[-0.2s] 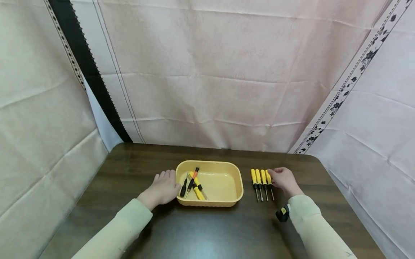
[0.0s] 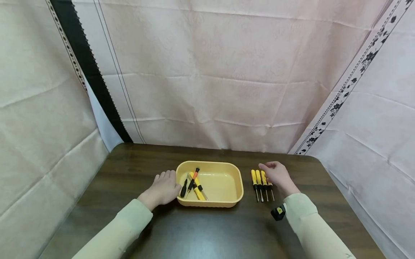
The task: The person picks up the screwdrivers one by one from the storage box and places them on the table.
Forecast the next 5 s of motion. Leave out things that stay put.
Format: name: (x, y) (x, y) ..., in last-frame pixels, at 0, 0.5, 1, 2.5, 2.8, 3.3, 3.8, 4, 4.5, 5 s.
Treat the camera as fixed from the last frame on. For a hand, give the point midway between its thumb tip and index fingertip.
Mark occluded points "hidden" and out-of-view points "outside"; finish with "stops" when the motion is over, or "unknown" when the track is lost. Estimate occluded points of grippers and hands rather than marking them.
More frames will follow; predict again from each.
yellow-handled screwdriver: (198, 186) (198, 186) (198, 186) (207, 186) (209, 185) (210, 186) (212, 183) (215, 182) (215, 177) (216, 175)
right hand: (262, 164) (237, 161) (212, 172) (207, 185) (208, 184) (207, 184) (211, 182) (212, 182) (211, 175) (212, 171)

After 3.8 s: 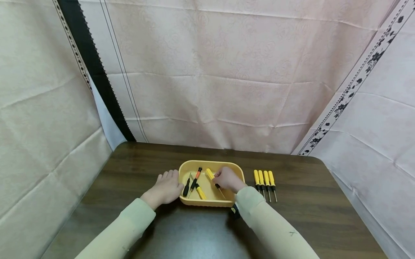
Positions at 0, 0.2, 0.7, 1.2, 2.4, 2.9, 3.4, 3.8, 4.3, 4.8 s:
yellow-handled screwdriver: (215, 183) (217, 181) (218, 176) (219, 174) (234, 166) (259, 169) (278, 179) (279, 185) stops
right hand: (214, 182) (215, 181) (214, 174) (215, 171) (232, 162) (256, 164) (275, 175) (277, 181) stops

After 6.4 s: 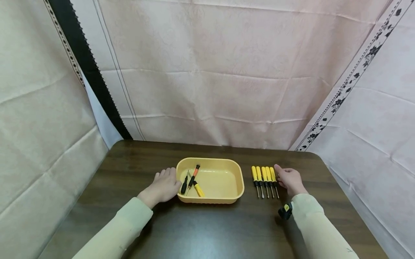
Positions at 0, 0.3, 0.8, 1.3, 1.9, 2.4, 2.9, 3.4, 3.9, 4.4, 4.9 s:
orange and black screwdriver: (193, 177) (193, 177) (193, 177) (193, 177) (194, 178) (193, 178) (198, 177) (209, 170) (217, 169) (220, 168) (251, 161)
right hand: (276, 169) (265, 158) (230, 159) (201, 168) (193, 173) (193, 174) (197, 171) (209, 164) (217, 163) (218, 160) (248, 156)

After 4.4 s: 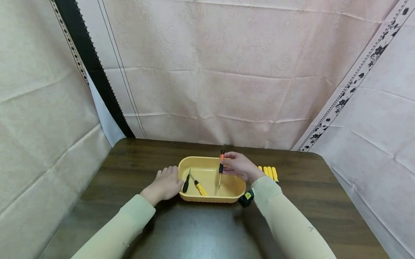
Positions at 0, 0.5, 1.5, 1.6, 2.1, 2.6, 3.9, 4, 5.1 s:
orange and black screwdriver: (221, 168) (252, 161) (283, 182) (282, 182) (282, 181) (281, 182) stops
right hand: (220, 160) (250, 156) (279, 178) (279, 178) (278, 178) (278, 179) (255, 155) (251, 154) (204, 186)

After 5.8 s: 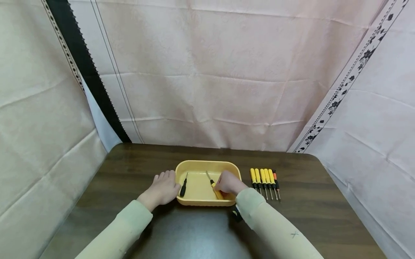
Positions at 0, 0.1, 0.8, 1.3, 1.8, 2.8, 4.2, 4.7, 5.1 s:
yellow-handled screwdriver: (213, 184) (214, 184) (211, 185) (207, 185) (218, 168) (273, 169) (281, 183) stops
right hand: (216, 190) (217, 191) (215, 193) (212, 192) (218, 174) (272, 172) (281, 188) (282, 189) (282, 183)

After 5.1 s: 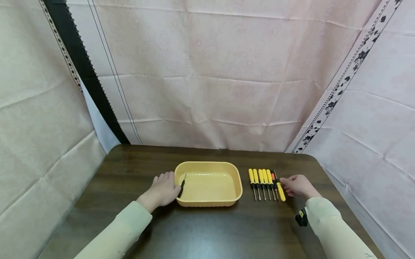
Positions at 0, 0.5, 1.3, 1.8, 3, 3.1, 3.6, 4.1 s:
small black screwdriver: (182, 186) (182, 186) (182, 186) (182, 186) (185, 189) (185, 190) (208, 191) (217, 191)
right hand: (280, 183) (264, 166) (213, 167) (190, 183) (186, 190) (186, 190) (207, 191) (216, 192)

